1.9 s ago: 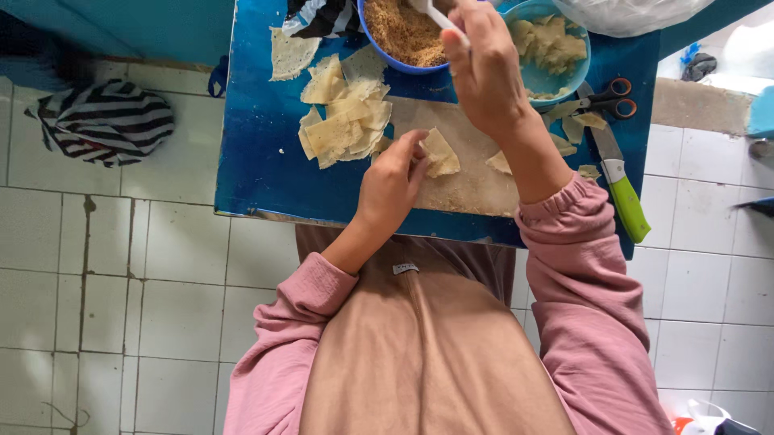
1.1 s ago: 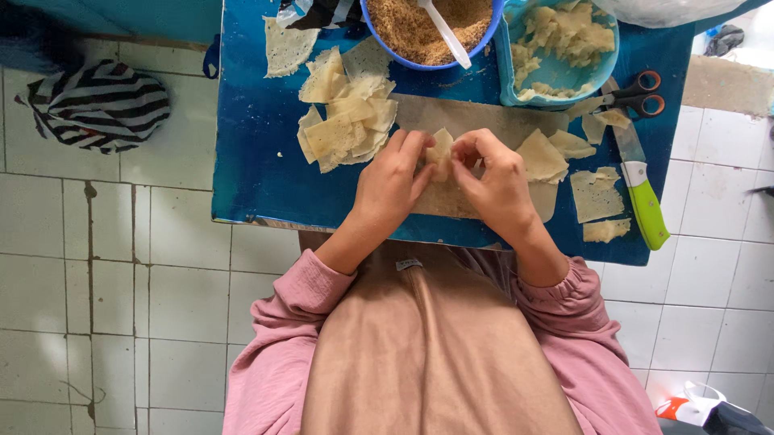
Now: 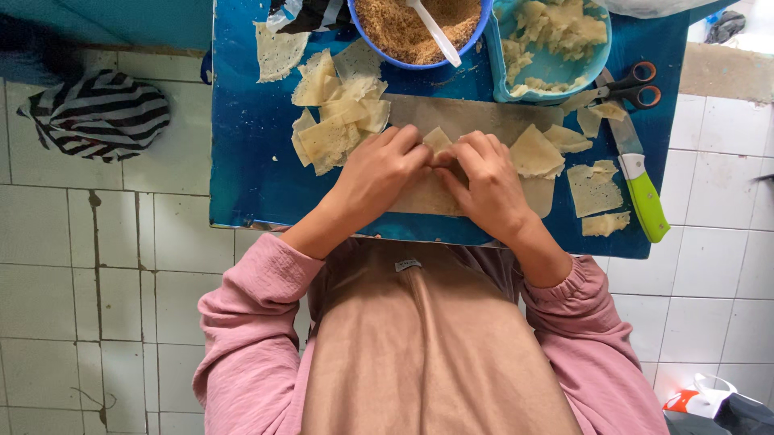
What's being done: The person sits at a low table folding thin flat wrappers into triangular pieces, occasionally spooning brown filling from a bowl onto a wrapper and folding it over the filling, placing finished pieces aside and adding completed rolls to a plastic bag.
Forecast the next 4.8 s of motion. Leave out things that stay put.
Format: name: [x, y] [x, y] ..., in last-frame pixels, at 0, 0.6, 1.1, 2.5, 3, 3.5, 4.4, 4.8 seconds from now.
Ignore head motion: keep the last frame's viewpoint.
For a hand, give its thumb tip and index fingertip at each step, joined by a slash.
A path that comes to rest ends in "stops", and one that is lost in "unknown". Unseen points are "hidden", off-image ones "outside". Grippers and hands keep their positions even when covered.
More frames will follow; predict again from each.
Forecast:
thin pale yellow wrapper: [437, 144] [436, 143] [441, 150] [532, 54] hidden hidden hidden hidden
thin pale yellow wrapper: hidden hidden hidden hidden hidden [336, 115] [395, 118] [414, 120]
left hand: [424, 169]/[420, 161] [421, 156]/[417, 148] [429, 147]/[423, 141] [320, 149]/[287, 113] [268, 135]/[261, 112] [288, 129]/[285, 121] [379, 127]/[375, 116] [330, 67]/[328, 61]
right hand: [444, 174]/[446, 162] [448, 161]/[449, 150] [457, 147]/[455, 141] [544, 64]/[548, 58] [419, 88]/[417, 83] [337, 107]/[342, 100] [401, 107]/[403, 101] [430, 109]/[437, 105]

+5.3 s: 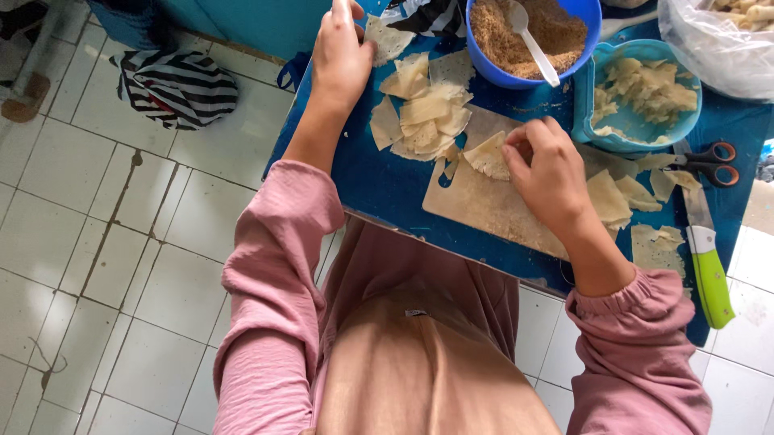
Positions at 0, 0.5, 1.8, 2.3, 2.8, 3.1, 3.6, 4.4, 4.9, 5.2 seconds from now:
white plastic spoon: [533, 46] [533, 46] [533, 46] [533, 46] [533, 46] [533, 46] [533, 46] [533, 46] [534, 4] [549, 16]
thin pale yellow wrapper: [490, 156] [520, 145] [498, 184] [497, 180] [490, 177] [486, 178] [488, 174] stops
pale speckled wrapper piece: [387, 40] [406, 63] hidden hidden hidden hidden hidden hidden hidden hidden
left hand: [372, 34]/[361, 15] [395, 56]/[392, 50] [485, 179]/[476, 169] [483, 175]/[477, 152] [475, 163]/[465, 152] [472, 159]/[458, 149] [471, 167]/[456, 155] [467, 166]/[461, 156] [467, 159]/[458, 157] [467, 159]/[456, 159]
right hand: [506, 149]/[515, 142] [535, 136]/[541, 128] [544, 176]/[559, 162] [578, 143]/[585, 136] [504, 154]/[505, 139] [511, 163]/[494, 132] [542, 173]/[527, 134] [523, 93]/[556, 61] outside outside/[580, 1]

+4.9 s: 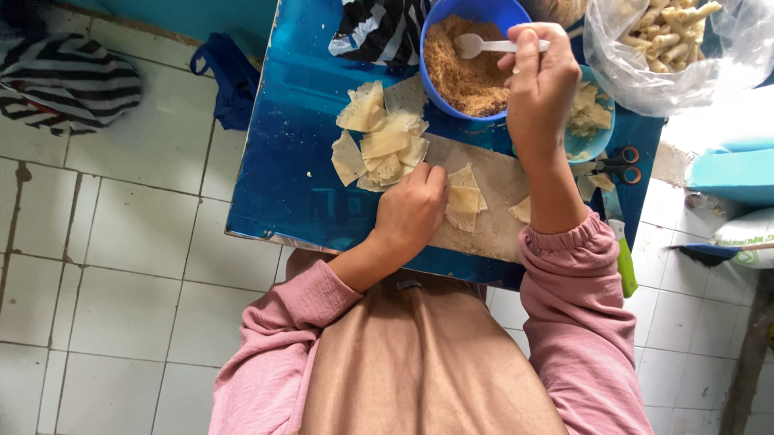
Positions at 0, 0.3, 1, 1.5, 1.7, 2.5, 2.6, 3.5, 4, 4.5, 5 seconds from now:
white plastic spoon: [498, 46] [510, 55] [535, 104] [478, 217] [464, 224] [496, 94] stops
left hand: [444, 186]/[436, 186] [444, 187]/[434, 188] [435, 191]/[423, 188] [435, 196]/[430, 192] [439, 197]/[434, 193] [443, 207]/[444, 200] [438, 212]/[449, 204] [435, 235]/[442, 207] [437, 206]/[437, 199] stops
right hand: [527, 31]/[512, 33] [559, 43]/[538, 47] [598, 114]/[579, 109] [504, 244]/[500, 233] [482, 257]/[479, 249] [482, 196]/[496, 202] [470, 211]/[482, 215] [460, 230]/[460, 213] [458, 224]/[460, 210] [461, 209]/[466, 205] [459, 213]/[463, 205]

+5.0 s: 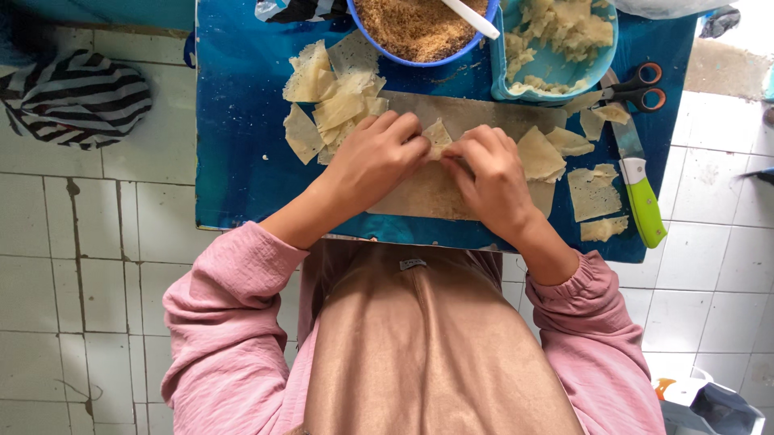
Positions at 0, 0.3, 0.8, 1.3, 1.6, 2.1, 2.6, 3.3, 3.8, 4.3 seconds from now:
thin pale yellow wrapper: [437, 140] [439, 140] [438, 133] [451, 121] [444, 115] [438, 102] hidden hidden hidden hidden
translucent speckled wrapper: [353, 54] [353, 54] [353, 54] [353, 54] [353, 54] [353, 54] [360, 45] [378, 141] [447, 136] [433, 143]
left hand: [424, 159]/[415, 151] [426, 140]/[411, 136] [415, 153]/[421, 137] [421, 140]/[438, 102] [418, 123]/[432, 104] [360, 106]/[355, 80] [338, 57]/[330, 30] [379, 145]/[385, 121] [423, 137]/[427, 115] [343, 107]/[336, 101]
right hand: [449, 164]/[451, 154] [454, 149]/[457, 141] [448, 146]/[450, 135] [453, 136]/[450, 120] [458, 120]/[453, 106] [451, 111]/[464, 107] outside [395, 154]/[383, 69] [462, 135]/[463, 108] [450, 132]/[447, 112]

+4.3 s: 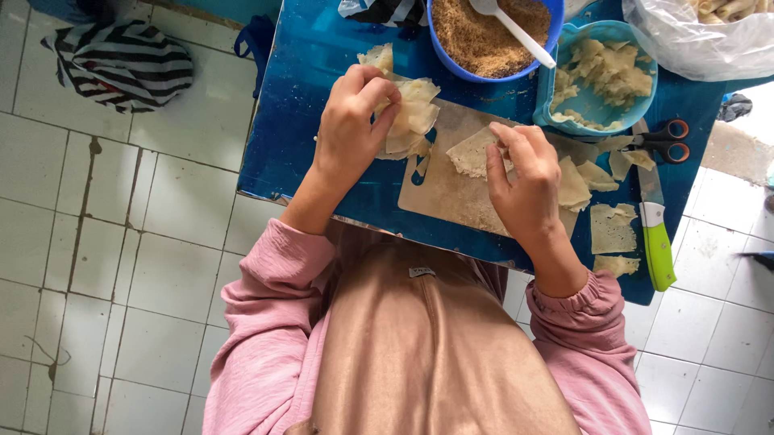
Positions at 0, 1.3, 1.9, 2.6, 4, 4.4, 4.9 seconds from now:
small pale wrapper piece: [393, 103] [480, 176] [461, 184] [456, 182] [463, 220] [467, 190] [477, 177]
left hand: [395, 106]/[391, 98] [467, 171]/[453, 180] [467, 202]/[446, 192] [458, 202]/[457, 186] [454, 217]/[458, 201] [460, 179]/[453, 171] [464, 170]/[459, 166]
right hand: [492, 146]/[494, 127] [490, 172]/[496, 175] [472, 187]/[474, 180] [473, 180]/[475, 175] [471, 212]/[470, 184] [482, 182]/[489, 173] [542, 154]/[560, 135]

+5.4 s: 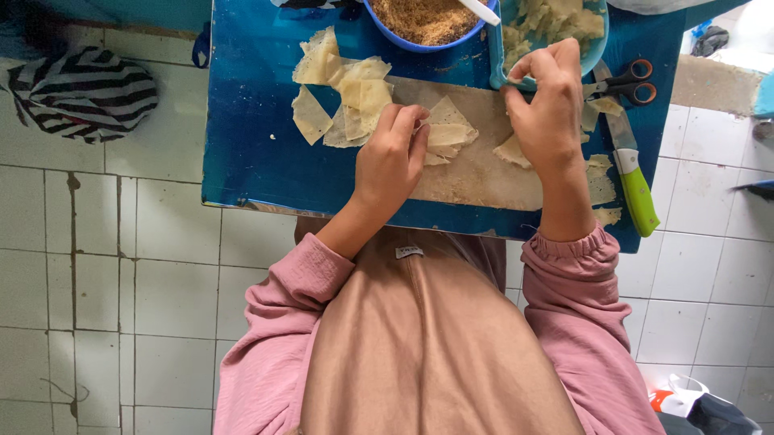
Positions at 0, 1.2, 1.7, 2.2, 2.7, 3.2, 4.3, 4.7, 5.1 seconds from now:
white plastic spoon: [478, 8] [478, 8] outside outside [492, 129] [471, 148] [460, 9] stops
small pale wrapper piece: [445, 140] [451, 139] [453, 136] [452, 136] [441, 140] [436, 146] [442, 143] [439, 150] [434, 152]
left hand: [426, 129]/[424, 115] [432, 131]/[418, 118] [435, 127]/[426, 122] [432, 125]/[424, 122] [420, 135]/[411, 132] [417, 138]/[412, 135] [432, 136]/[428, 133] [434, 138]/[428, 135] [417, 148]/[432, 136]
right hand: [510, 86]/[519, 79] [521, 86]/[522, 75] outside outside [544, 134]/[522, 128] [501, 170]/[493, 160] [484, 81]/[495, 77] [463, 128]/[468, 124] [454, 140]/[450, 134]

